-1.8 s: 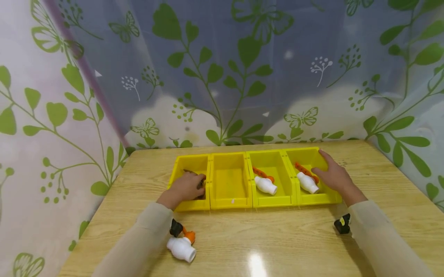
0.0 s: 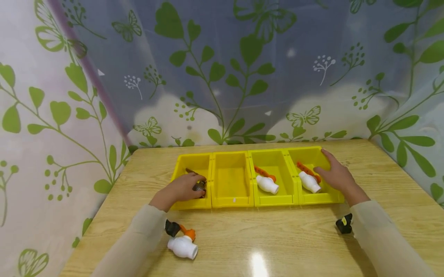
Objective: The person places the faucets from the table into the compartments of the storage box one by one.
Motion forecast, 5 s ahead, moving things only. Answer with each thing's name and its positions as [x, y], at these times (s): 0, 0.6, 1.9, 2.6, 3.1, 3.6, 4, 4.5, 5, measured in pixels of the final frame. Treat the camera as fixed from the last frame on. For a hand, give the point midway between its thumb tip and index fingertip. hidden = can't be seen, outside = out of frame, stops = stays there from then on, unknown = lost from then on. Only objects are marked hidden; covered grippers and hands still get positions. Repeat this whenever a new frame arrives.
left hand: [206, 184] [206, 180] [200, 194] [202, 212] [203, 226] [202, 235] [200, 244] [199, 248] [197, 249]

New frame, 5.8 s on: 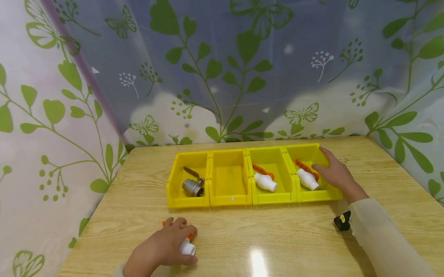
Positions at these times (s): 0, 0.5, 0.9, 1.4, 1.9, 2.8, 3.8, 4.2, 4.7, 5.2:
white plastic valve faucet with orange handle: [186, 245] [187, 246] [187, 247] [187, 246] [187, 246] [189, 241] [195, 234] [193, 230] [193, 227] [191, 221]
left hand: [197, 242] [199, 241] [199, 242] [198, 244] [197, 244] [201, 240] [207, 233] [205, 229] [205, 226] [204, 219]

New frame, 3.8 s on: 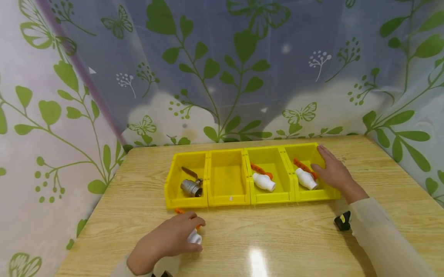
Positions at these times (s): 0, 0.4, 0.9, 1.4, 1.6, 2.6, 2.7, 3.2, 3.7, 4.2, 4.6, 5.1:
white plastic valve faucet with orange handle: [193, 235] [191, 230] [191, 227] [189, 222] [189, 219] [190, 213] [191, 213] [194, 208] [196, 205] [198, 200] [199, 198] [201, 195]
left hand: [205, 234] [204, 230] [203, 227] [202, 220] [202, 217] [203, 211] [203, 210] [206, 206] [208, 203] [211, 198] [211, 196] [213, 193]

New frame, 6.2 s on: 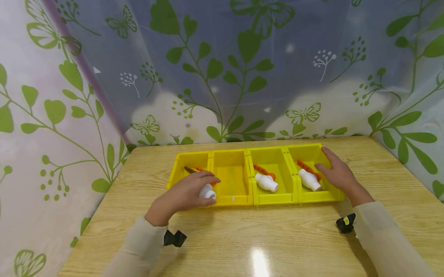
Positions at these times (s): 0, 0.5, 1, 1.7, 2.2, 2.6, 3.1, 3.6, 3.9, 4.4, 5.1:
white plastic valve faucet with orange handle: [207, 191] [208, 191] [209, 191] [211, 191] [212, 191] [216, 190] [219, 189] [224, 190] [225, 189] [228, 187] [230, 186]
left hand: [218, 189] [219, 190] [220, 190] [222, 190] [223, 190] [227, 190] [230, 189] [234, 189] [236, 189] [239, 187] [240, 185]

